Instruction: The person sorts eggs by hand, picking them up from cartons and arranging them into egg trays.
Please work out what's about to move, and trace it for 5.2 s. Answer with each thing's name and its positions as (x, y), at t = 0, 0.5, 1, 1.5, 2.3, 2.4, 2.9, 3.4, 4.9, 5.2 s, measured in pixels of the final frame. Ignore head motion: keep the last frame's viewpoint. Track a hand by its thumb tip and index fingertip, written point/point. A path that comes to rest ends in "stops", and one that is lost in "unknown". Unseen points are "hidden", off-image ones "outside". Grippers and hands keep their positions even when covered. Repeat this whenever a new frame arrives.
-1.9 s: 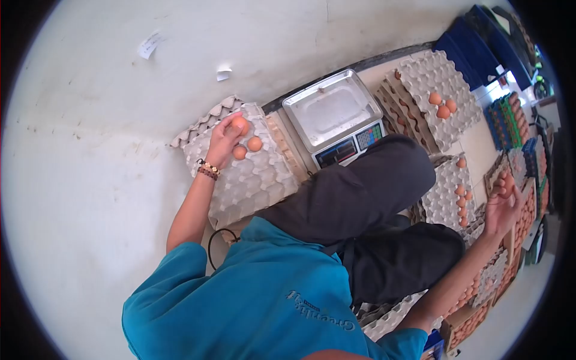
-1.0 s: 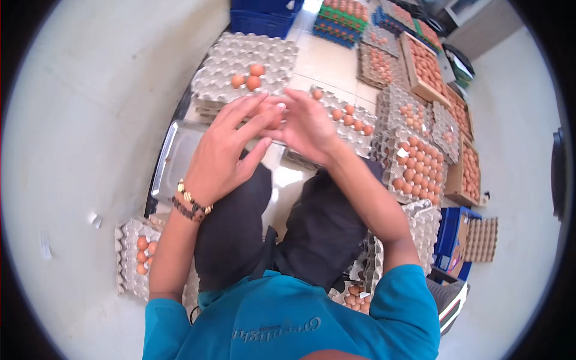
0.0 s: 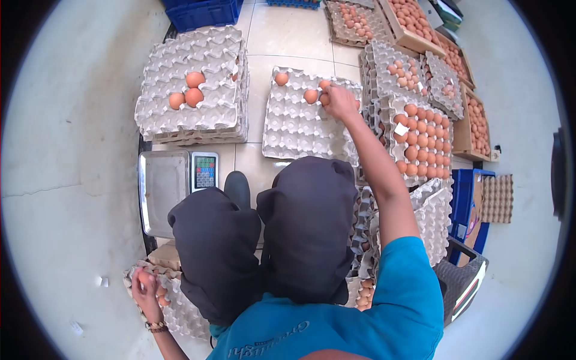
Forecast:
brown egg: (145, 278) (154, 307) (163, 314) (167, 311) (173, 308) stops
brown egg: (325, 99) hidden hidden hidden (177, 302) (176, 303) (178, 297) (139, 211) (180, 86) (180, 86)
brown egg: (311, 95) (311, 95) (315, 88) (204, 182) (159, 319) (160, 319) (166, 312) (137, 243) (114, 271) (157, 307)
left hand: (150, 277)/(141, 269) (158, 306)/(148, 301) (168, 313)/(156, 311) (165, 311)/(144, 306) (148, 314)/(153, 299) (149, 313)/(155, 297) (170, 308)/(169, 284) (121, 225)/(133, 204) (111, 274)/(112, 252) (164, 305)/(152, 298)
right hand: (328, 101)/(326, 93) (315, 102)/(315, 90) (309, 87)/(317, 89) (203, 173)/(207, 157) (179, 317)/(156, 296) (179, 320)/(158, 300) (180, 319)/(158, 303) (173, 238)/(156, 224) (302, 115)/(273, 126) (281, 127)/(263, 130)

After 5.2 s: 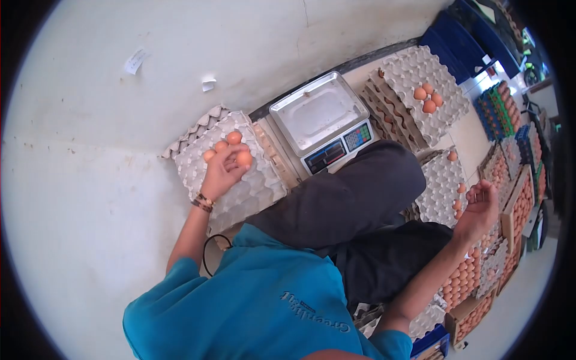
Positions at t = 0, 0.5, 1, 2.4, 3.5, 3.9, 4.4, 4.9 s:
brown egg: (460, 215) (460, 215) (462, 215) (472, 194) (421, 189) (364, 183) (209, 165) (215, 169)
brown egg: (458, 205) (458, 205) (458, 205) (410, 171) (365, 171) (329, 175) (205, 176) (212, 179)
left hand: (248, 166)/(244, 149) (250, 169)/(251, 155) (273, 158)/(277, 143) (469, 147)/(471, 166) (407, 147)/(432, 168) (359, 184)/(375, 166) (215, 168)/(206, 158) (201, 169)/(206, 167)
right hand: (495, 190)/(485, 182) (496, 220)/(495, 217) (459, 219)/(464, 214) (451, 200)/(456, 175) (420, 208)/(432, 180) (415, 206)/(427, 177) (447, 175)/(447, 166) (482, 172)/(475, 164)

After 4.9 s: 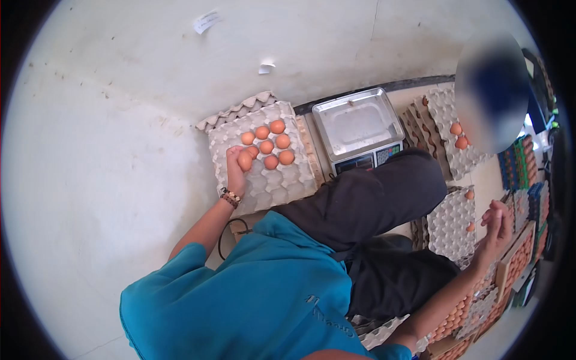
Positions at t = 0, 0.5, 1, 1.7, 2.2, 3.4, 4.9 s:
brown egg: (245, 161) (266, 167) hidden hidden hidden hidden (255, 168)
brown egg: (471, 227) (471, 227) (472, 227) (474, 216) (479, 211) (448, 185) (228, 140)
brown egg: (470, 195) (470, 195) (470, 195) (470, 195) (483, 197) (423, 168) (223, 151)
left hand: (239, 148)/(243, 147) (262, 167)/(256, 153) (255, 170)/(253, 163) (275, 151)/(272, 137) (320, 128)/(319, 115) (425, 131)/(450, 157) (234, 143)/(222, 135)
right hand: (499, 211)/(494, 203) (520, 255)/(518, 247) (470, 232)/(475, 227) (475, 207)/(474, 205) (486, 198)/(480, 198) (441, 191)/(457, 170) (497, 201)/(485, 185)

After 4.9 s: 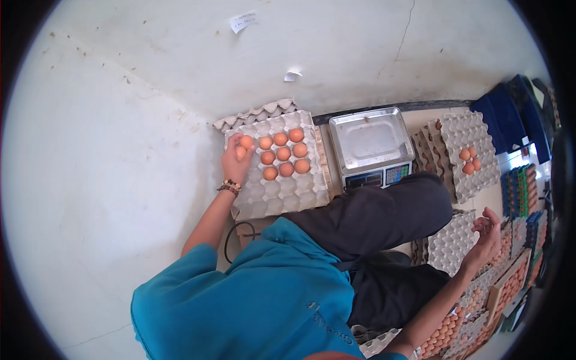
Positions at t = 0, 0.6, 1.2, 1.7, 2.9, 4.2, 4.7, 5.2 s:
brown egg: (240, 153) (250, 161) hidden hidden hidden hidden hidden hidden
gray cardboard egg tray: (452, 243) (452, 243) (452, 249) (470, 265) (411, 355) stops
stack of filled egg trays: hidden hidden hidden hidden (492, 265) (453, 247) (462, 242) (459, 238)
brown egg: hidden hidden hidden hidden (429, 275) (429, 275) (429, 275) (452, 267)
left hand: (253, 146)/(241, 136) (257, 154)/(256, 144) (256, 156)/(250, 142) (297, 126)/(289, 108) (508, 210)/(520, 197) (502, 225)/(512, 216) (499, 232)/(510, 224) (475, 234)/(480, 223)
right hand: (497, 226)/(488, 210) (515, 290)/(518, 274) (438, 274)/(438, 287) (455, 283)/(458, 298) outside (433, 281)/(436, 257) (448, 274)/(447, 251) (454, 265)/(449, 271)

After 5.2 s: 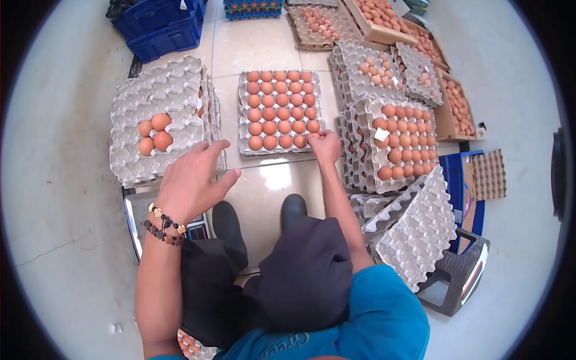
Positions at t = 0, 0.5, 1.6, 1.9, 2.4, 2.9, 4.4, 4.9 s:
brown egg: (313, 139) (320, 136) (251, 121) (204, 113) (175, 139) stops
brown egg: (313, 126) (313, 126) (226, 146) (135, 131) (146, 128) (173, 115) stops
brown egg: (285, 141) (285, 141) (285, 141) (285, 141) (285, 141) (285, 141) hidden (212, 73)
brown egg: (270, 142) (270, 142) (270, 142) (270, 142) (270, 142) (270, 142) (268, 142) (199, 79)
left hand: (234, 174)/(223, 149) (223, 174)/(209, 150) (239, 160)/(238, 121) (149, 129)/(150, 116) (158, 130)/(143, 116) (178, 121)/(172, 107) (214, 114)/(206, 98) (265, 105)/(252, 95)
right hand: (311, 132)/(321, 135) (325, 132)/(322, 136) (229, 134)/(233, 140) (183, 92)/(180, 97) (177, 148)/(169, 136) (299, 104)/(303, 105) (272, 146)/(276, 141) (202, 93)/(201, 78)

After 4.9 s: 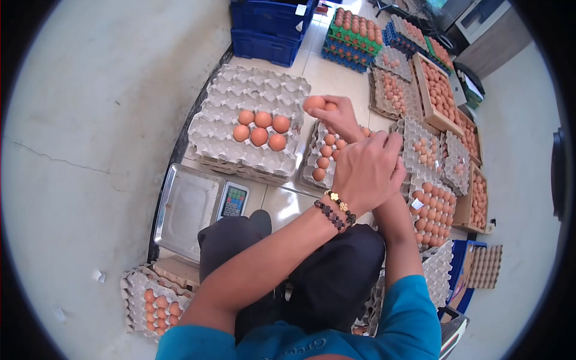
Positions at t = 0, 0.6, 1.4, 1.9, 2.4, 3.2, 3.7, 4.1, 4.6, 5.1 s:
brown egg: (330, 107) (280, 107) hidden hidden hidden (286, 108) stops
brown egg: (314, 104) (292, 94) (267, 104) stops
brown egg: (323, 163) (323, 163) (323, 162) hidden hidden (322, 93) (292, 95) stops
brown egg: (319, 174) (319, 174) (319, 174) (326, 166) (318, 142) (300, 90) (292, 81) (271, 91) stops
left hand: (397, 159)/(392, 149) (399, 144)/(394, 130) (330, 69)/(323, 60) (355, 80)/(347, 70) (355, 83)/(347, 73) (421, 157)/(418, 141) (414, 144)/(410, 127) (413, 148)/(411, 132) (413, 175)/(414, 165) (411, 176)/(412, 166)
right hand: (315, 118)/(315, 104) (285, 87)/(280, 83) (324, 157)/(334, 159) (330, 167)/(326, 172) (319, 160)/(334, 158) (301, 94)/(302, 84) (287, 75)/(284, 71) (283, 77)/(281, 74) (327, 155)/(329, 147) (340, 151)/(338, 147)

